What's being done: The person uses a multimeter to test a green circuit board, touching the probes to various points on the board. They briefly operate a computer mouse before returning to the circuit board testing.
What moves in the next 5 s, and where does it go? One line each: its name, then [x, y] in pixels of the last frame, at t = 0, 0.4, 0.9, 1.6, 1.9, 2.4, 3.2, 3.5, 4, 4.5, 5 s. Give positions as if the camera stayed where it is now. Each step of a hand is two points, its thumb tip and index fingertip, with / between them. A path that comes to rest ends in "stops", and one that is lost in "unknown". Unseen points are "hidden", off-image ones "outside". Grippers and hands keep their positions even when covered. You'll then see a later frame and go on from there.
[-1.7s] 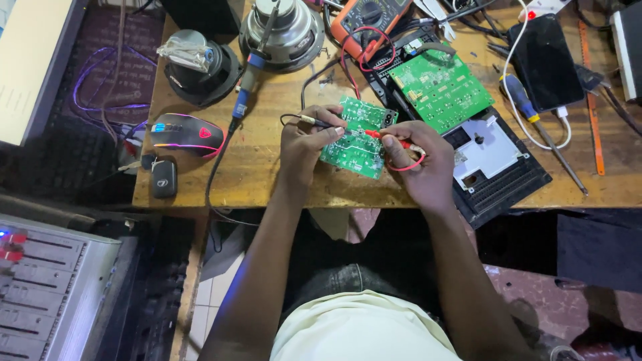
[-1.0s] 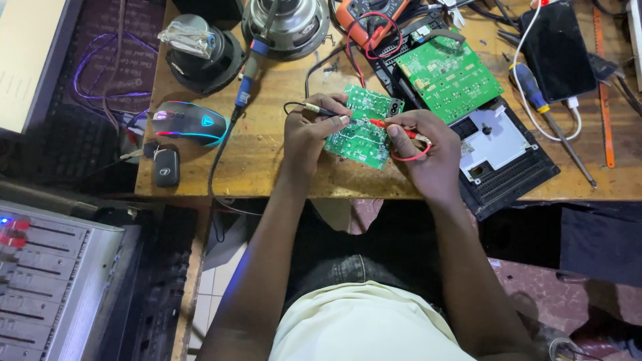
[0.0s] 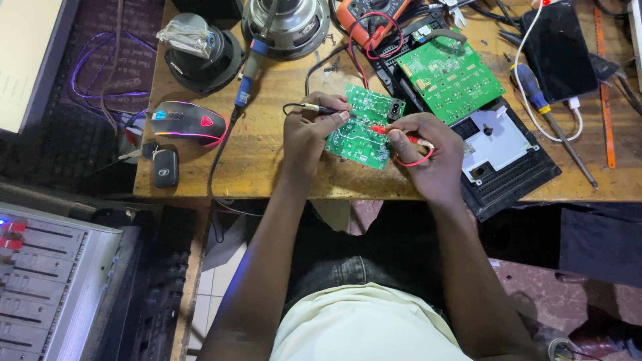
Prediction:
left hand: [350, 112]/[344, 107] [350, 112]/[344, 108] [352, 114]/[346, 108] [356, 113]/[348, 106] [358, 116]/[351, 108] [357, 117]/[351, 109] [355, 115]/[349, 109] [361, 117]/[353, 108] stops
right hand: [390, 129]/[388, 130] [388, 128]/[387, 129] [391, 125]/[389, 126] [398, 121]/[397, 122] [398, 123]/[397, 124] [396, 128]/[394, 129] [399, 124]/[398, 124] [403, 126]/[400, 127] stops

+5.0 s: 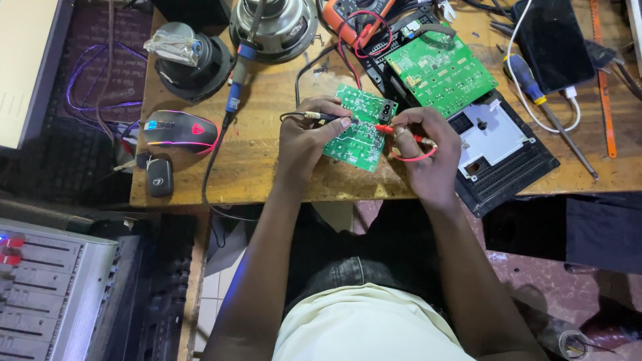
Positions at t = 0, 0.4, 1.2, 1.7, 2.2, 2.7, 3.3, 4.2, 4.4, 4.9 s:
right hand: [397, 125]/[394, 124] [397, 129]/[393, 128] [389, 130]/[389, 123] [397, 132]/[398, 121] [390, 131]/[397, 123] [386, 129]/[393, 120] [386, 126]/[392, 120] [385, 129]/[391, 122] [382, 129]/[389, 122] [390, 125]/[394, 123]

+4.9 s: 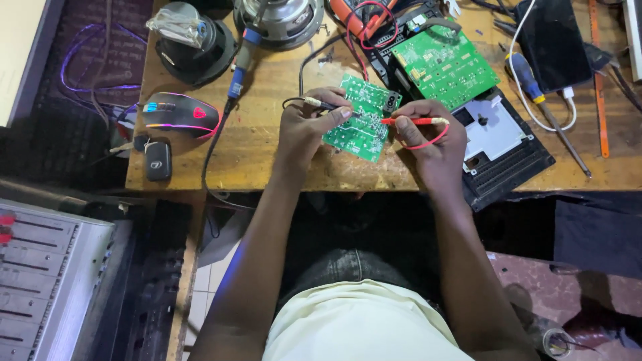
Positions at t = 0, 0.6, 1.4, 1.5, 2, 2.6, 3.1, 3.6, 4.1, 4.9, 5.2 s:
red multimeter probe: [414, 121] [405, 123] [416, 119] [417, 117] [417, 116] [417, 115] [417, 114] [417, 114] [417, 116] [406, 124] [397, 125]
black multimeter probe: [325, 105] [323, 104] [334, 112] [334, 111] [334, 111] [334, 110] [334, 110] [334, 109] [330, 107] [299, 107] [313, 138]
left hand: [355, 112]/[348, 103] [351, 108]/[347, 101] [360, 115]/[355, 107] [359, 116]/[355, 107] [360, 115]/[355, 107] [359, 115]/[354, 106] [360, 115]/[354, 107] [358, 113]/[353, 105] [354, 108]/[349, 102] [333, 100]/[326, 96] [344, 134]/[338, 129]
right hand: [394, 114]/[397, 112] [390, 117]/[392, 114] [404, 111]/[406, 109] [405, 109]/[406, 108] [405, 109]/[406, 109] [402, 109]/[402, 111] [404, 108]/[403, 110] [403, 106]/[402, 109] [404, 106]/[403, 108] [393, 120]/[391, 114] [385, 127]/[388, 120]

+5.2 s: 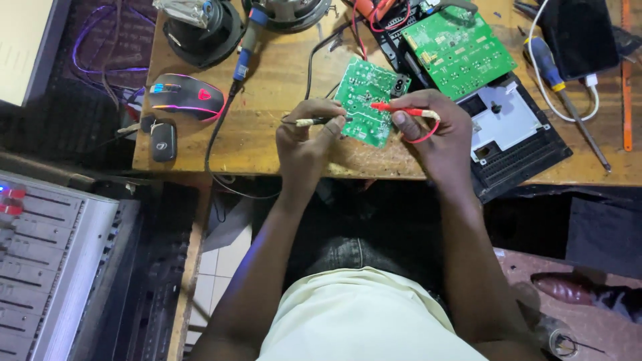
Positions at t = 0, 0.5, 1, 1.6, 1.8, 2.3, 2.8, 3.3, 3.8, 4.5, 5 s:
right hand: [392, 112]/[395, 105] [390, 114]/[389, 116] [392, 112]/[387, 114] [392, 112]/[390, 113] [390, 112]/[389, 113] [387, 113]/[385, 110] [390, 113]/[387, 110] [390, 114]/[387, 109] [386, 117]/[384, 112] [393, 110]/[389, 109] [395, 108]/[391, 106]

